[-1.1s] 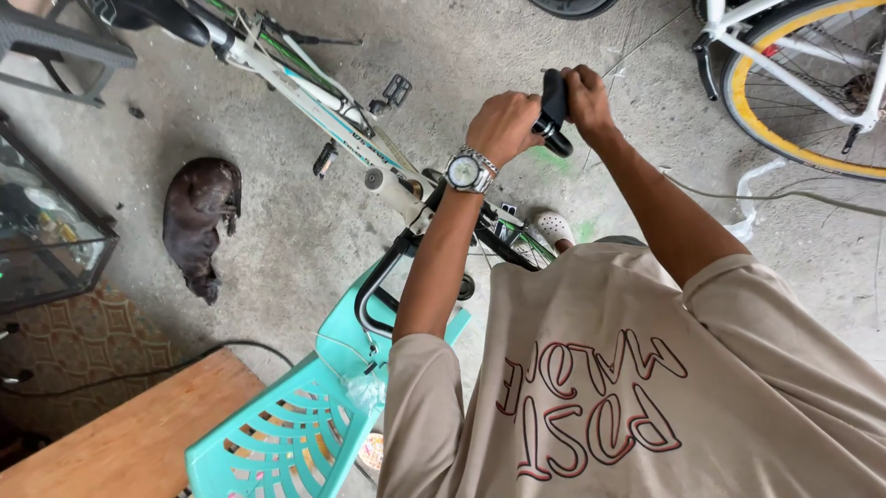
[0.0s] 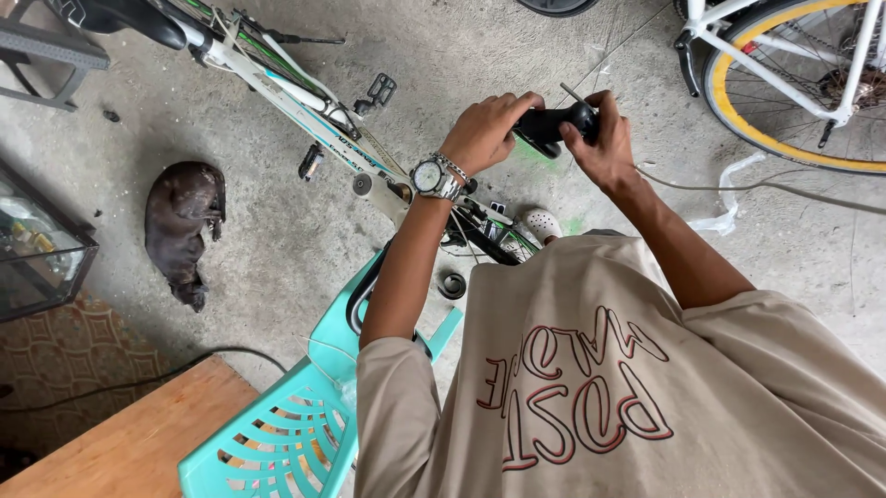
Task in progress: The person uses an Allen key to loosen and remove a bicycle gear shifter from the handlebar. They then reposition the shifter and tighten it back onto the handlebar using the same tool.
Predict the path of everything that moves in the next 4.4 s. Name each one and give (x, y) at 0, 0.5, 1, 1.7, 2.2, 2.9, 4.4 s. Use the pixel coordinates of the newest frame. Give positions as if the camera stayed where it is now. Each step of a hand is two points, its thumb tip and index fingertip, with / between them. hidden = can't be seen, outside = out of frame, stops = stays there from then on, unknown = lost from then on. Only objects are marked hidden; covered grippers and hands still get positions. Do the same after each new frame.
black gear shifter and brake lever: (568, 123) (561, 129) (556, 111) (547, 110) (541, 118) (555, 125) (547, 119)
left hand: (503, 135)/(538, 103) (510, 134)/(525, 109) (522, 127)/(526, 90) (535, 136)/(519, 104) (539, 141)/(513, 111) (516, 139)/(511, 117) (547, 151)/(504, 126)
right hand: (560, 123)/(584, 111) (548, 138)/(575, 117) (550, 100)/(550, 106) (536, 101)/(543, 121) (533, 103)/(541, 120) (545, 128)/(560, 129) (542, 104)/(546, 117)

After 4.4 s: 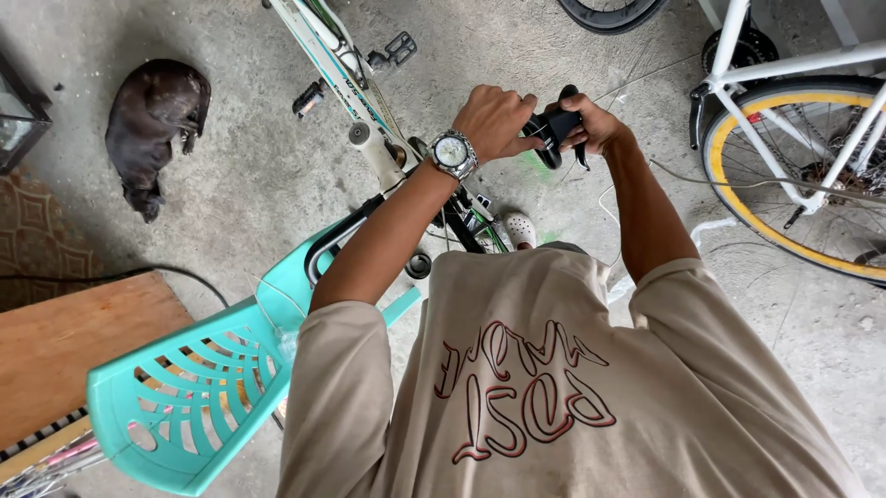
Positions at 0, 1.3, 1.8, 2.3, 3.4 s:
black gear shifter and brake lever: (561, 123) (543, 162) (543, 156) (547, 147) (540, 163)
left hand: (554, 153)/(519, 117) (523, 139)/(524, 95) (524, 106)/(505, 115) (523, 76)/(518, 108) (560, 207)/(543, 139)
right hand: (561, 106)/(561, 121) (528, 177)/(550, 166) (533, 172)/(556, 160) (541, 168)/(562, 154) (633, 200)/(624, 209)

